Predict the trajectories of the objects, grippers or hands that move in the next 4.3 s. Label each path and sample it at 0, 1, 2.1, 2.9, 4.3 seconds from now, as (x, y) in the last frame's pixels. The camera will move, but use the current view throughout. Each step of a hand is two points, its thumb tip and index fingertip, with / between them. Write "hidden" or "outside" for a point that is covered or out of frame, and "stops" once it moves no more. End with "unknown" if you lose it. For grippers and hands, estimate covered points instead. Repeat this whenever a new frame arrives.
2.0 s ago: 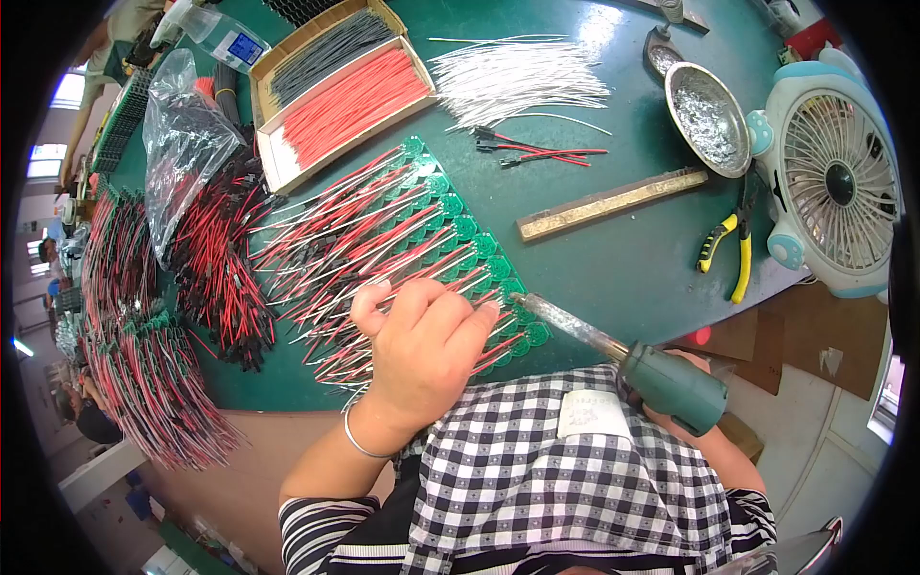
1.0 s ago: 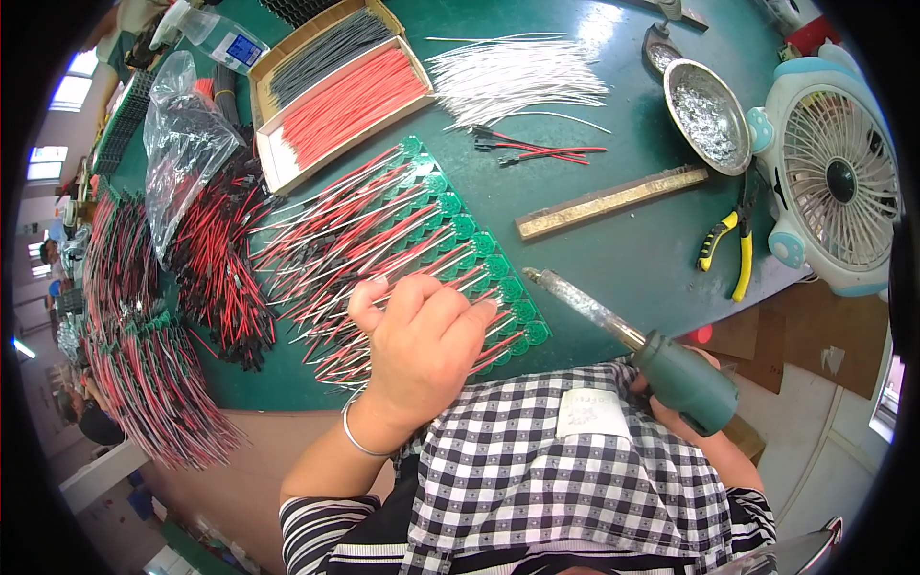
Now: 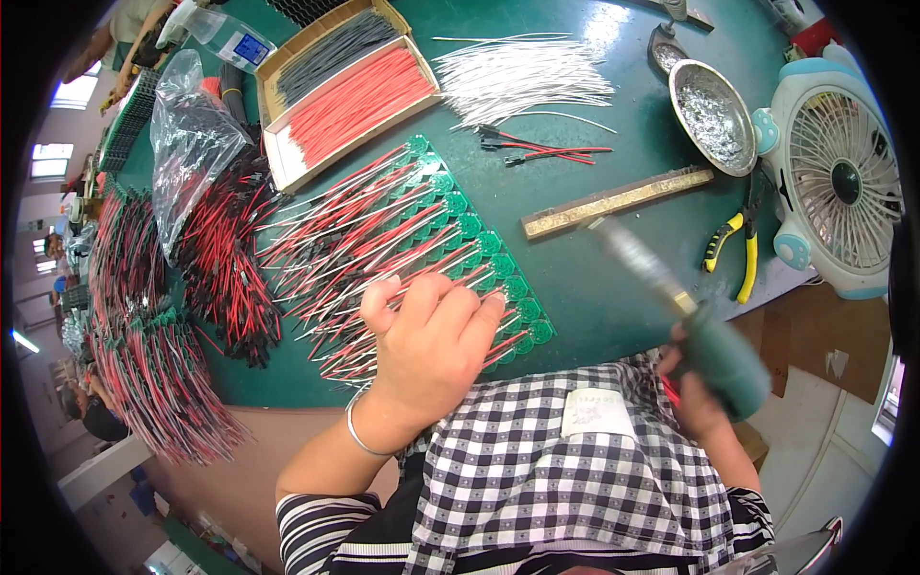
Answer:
green soldering gun: (707, 341) (658, 360) (688, 377) (676, 402) (736, 351)
left hand: (480, 312)/(493, 302) (483, 314)/(489, 303) (466, 343)/(476, 328) (504, 357)/(512, 347) (495, 348)/(514, 347)
right hand: (687, 358)/(678, 326) (640, 402)/(640, 346) (655, 403)/(651, 385) (650, 423)/(653, 395) (711, 388)/(707, 335)

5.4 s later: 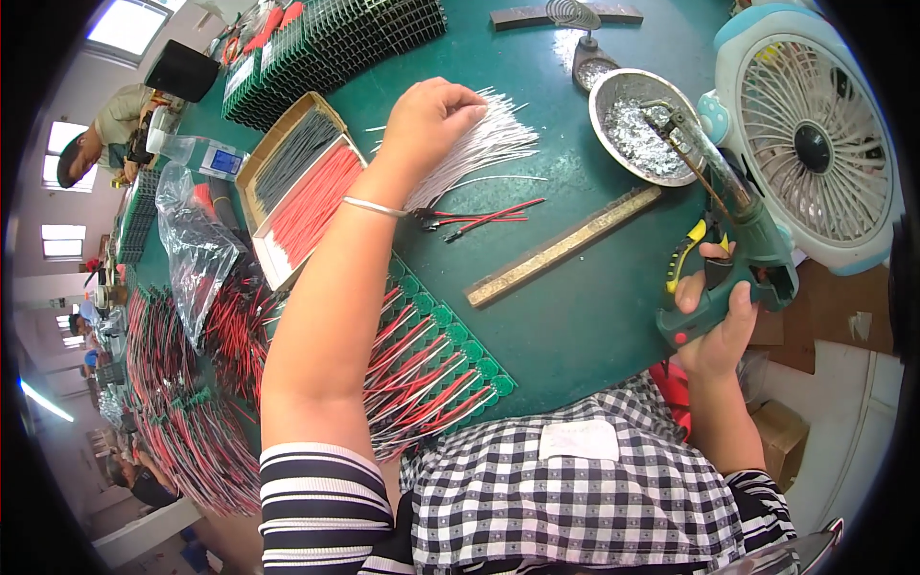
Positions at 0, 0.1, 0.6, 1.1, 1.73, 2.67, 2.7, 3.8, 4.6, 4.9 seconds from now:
green soldering gun: (753, 241) (754, 242) (758, 240) (763, 238) (761, 237) (663, 389) (661, 390) (660, 383) (633, 392) (672, 374)
red and black connector wire: (492, 217) (492, 217) (477, 193) (460, 165) hidden hidden hidden hidden hidden hidden
red and black connector wire: (470, 216) (470, 216) (470, 216) (470, 216) (513, 203) hidden hidden hidden hidden hidden
left hand: (478, 111)/(478, 107) (474, 110)/(474, 105) (487, 210)/(511, 181) (459, 173)/(479, 167) (510, 206)/(489, 196) (460, 377)/(470, 358) (459, 376)/(471, 356) (464, 368)/(476, 350) stops
right hand: (748, 283)/(731, 238) (747, 284)/(730, 239) (748, 278)/(734, 238) (755, 278)/(734, 234) (754, 275)/(733, 234) (634, 414)/(627, 386) (632, 414)/(626, 385) (628, 403)/(623, 387) (620, 414)/(604, 392) (635, 402)/(633, 388)

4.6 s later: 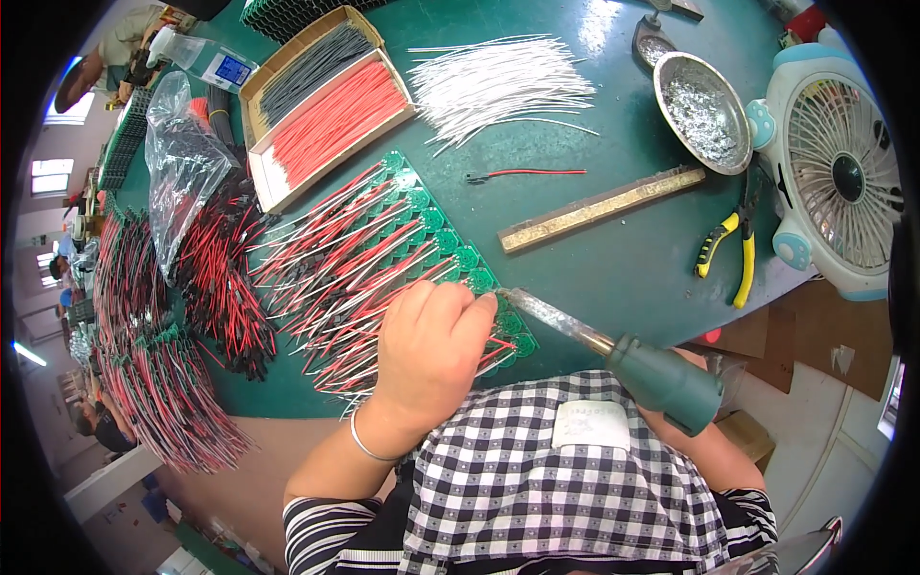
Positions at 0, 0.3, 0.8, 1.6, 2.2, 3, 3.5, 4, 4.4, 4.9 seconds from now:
green soldering gun: (644, 371) (678, 359) (681, 382) (651, 385) (669, 380) (652, 384) (737, 341) (731, 343) (700, 370) (658, 392)
red and black connector wire: (526, 171) (526, 171) (526, 171) (526, 171) (526, 171) (526, 171) (526, 171) (509, 224) (490, 281) (501, 325)
left hand: (471, 322)/(488, 302) (466, 324)/(485, 302) (485, 344)/(491, 327) (484, 332)/(496, 326) (485, 329)/(494, 326) (490, 325)/(495, 324) (489, 324)/(493, 320) (544, 167)/(528, 161) (484, 292)/(489, 287) (491, 348)/(500, 336)
right hand: (627, 392)/(615, 367) (638, 383)/(638, 368) (648, 406)/(645, 389) (636, 411)/(630, 387) (645, 403)/(641, 388) (635, 413)/(631, 391) (705, 380)/(694, 332) (706, 387)/(707, 333) (667, 405)/(657, 380) (645, 409)/(640, 392)

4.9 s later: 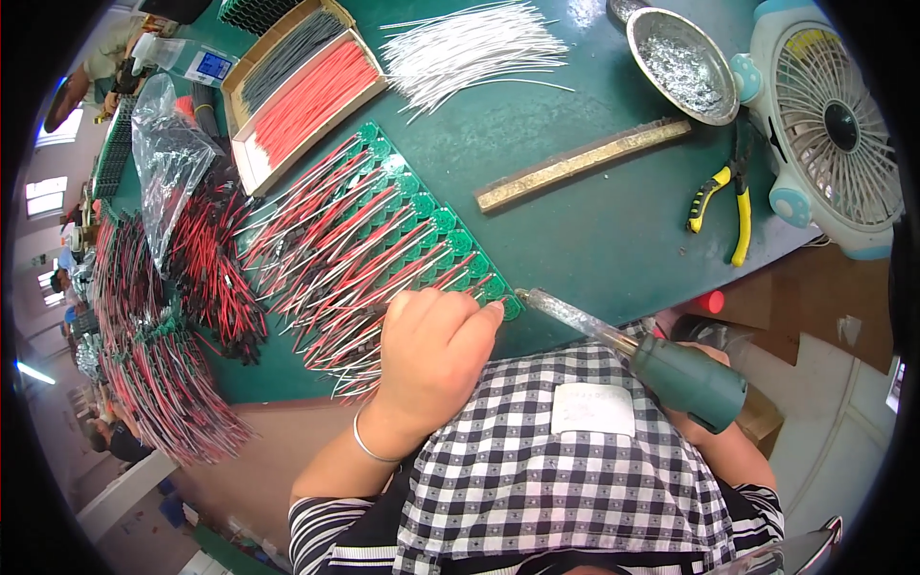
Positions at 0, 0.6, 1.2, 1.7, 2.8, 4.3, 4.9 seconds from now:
green soldering gun: (668, 369) (662, 370) (673, 362) (658, 365) (838, 221) (820, 165) (808, 157)
left hand: (487, 325)/(494, 312) (483, 321)/(497, 312) (485, 311)/(489, 310) (479, 310)/(483, 312) (366, 182)/(352, 167) (198, 339)/(205, 331) (221, 276)/(212, 276)
right hand: (655, 387)/(649, 369) (647, 392)/(637, 374) (654, 382)/(647, 375) (644, 390)/(641, 379) (814, 264)/(824, 224) (810, 228)/(796, 163) (800, 223)/(789, 161)

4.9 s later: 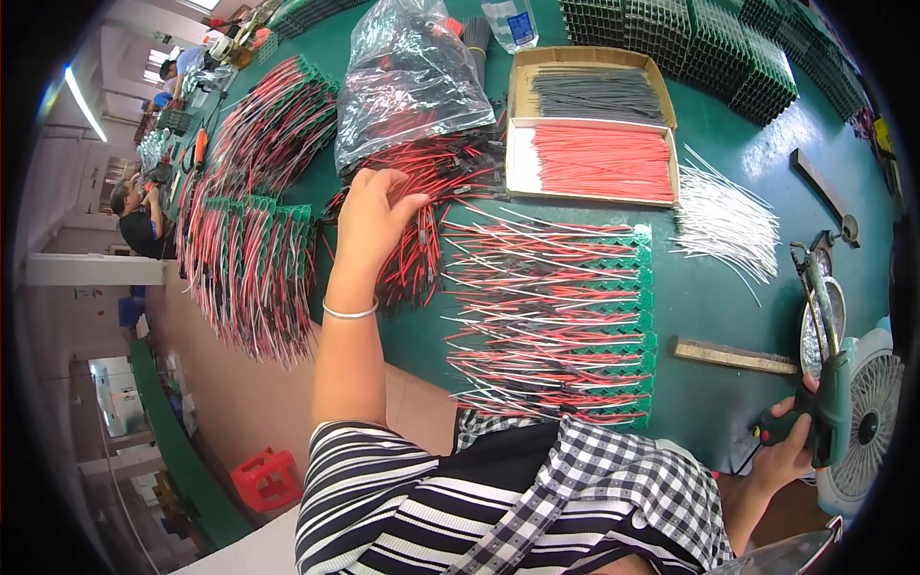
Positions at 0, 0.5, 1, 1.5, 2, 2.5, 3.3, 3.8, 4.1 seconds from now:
green soldering gun: (829, 388) (829, 383) (761, 428) (721, 459) (703, 461) (704, 455) (727, 451) (728, 447) (739, 438)
small bunch of red and black connector wires: hidden (366, 158) (629, 299) (634, 323) (634, 333) (635, 332) (635, 330) (617, 312) (587, 266)
left hand: (415, 191)/(399, 182) (353, 166)/(344, 167) (606, 318)/(620, 311) (613, 342)/(632, 328) (606, 345)/(632, 337) (606, 347)/(634, 337) (611, 343)/(632, 335) (592, 312)/(611, 308) (576, 262)/(582, 255)
right hand: (806, 414)/(821, 383) (804, 410)/(819, 381) (738, 446)/(739, 420) (690, 467)/(694, 451) (679, 474)/(685, 455) (679, 472)/(688, 449) (696, 459)/(699, 448) (700, 455)/(697, 443) (723, 453)/(715, 421)

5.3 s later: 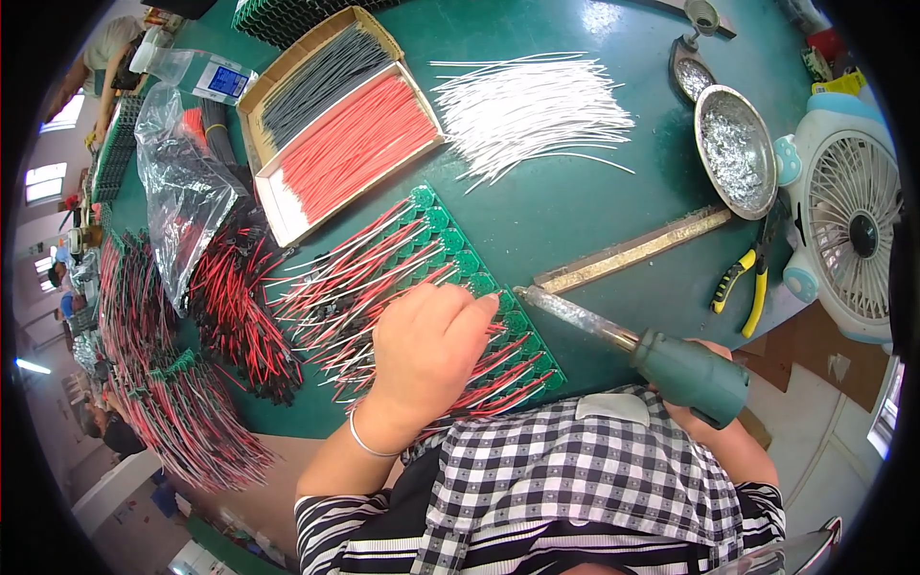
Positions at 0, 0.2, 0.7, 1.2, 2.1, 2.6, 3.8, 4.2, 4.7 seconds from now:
green soldering gun: (673, 367) (665, 361) (661, 365) (663, 361) (804, 327) (690, 379) (683, 374) (698, 361) (700, 359)
small bunch of red and black connector wires: (493, 295) (494, 294) (494, 294) (493, 294) (492, 297) (504, 320) (507, 314) (490, 314) (506, 313)
left hand: (472, 324)/(487, 305) (474, 322)/(487, 303) (475, 323)/(488, 304) (476, 322)/(487, 304) (475, 321)/(486, 299) (483, 341)/(500, 329) (489, 335)/(503, 325) (474, 338)/(490, 322) (492, 344)/(497, 322)
right hand: (655, 385)/(648, 376) (654, 391)/(645, 374) (648, 399)/(639, 377) (651, 388)/(644, 372) (777, 363)/(783, 306) (665, 402)/(659, 382) (658, 397)/(661, 375) (672, 387)/(661, 378) (672, 381)/(662, 365)

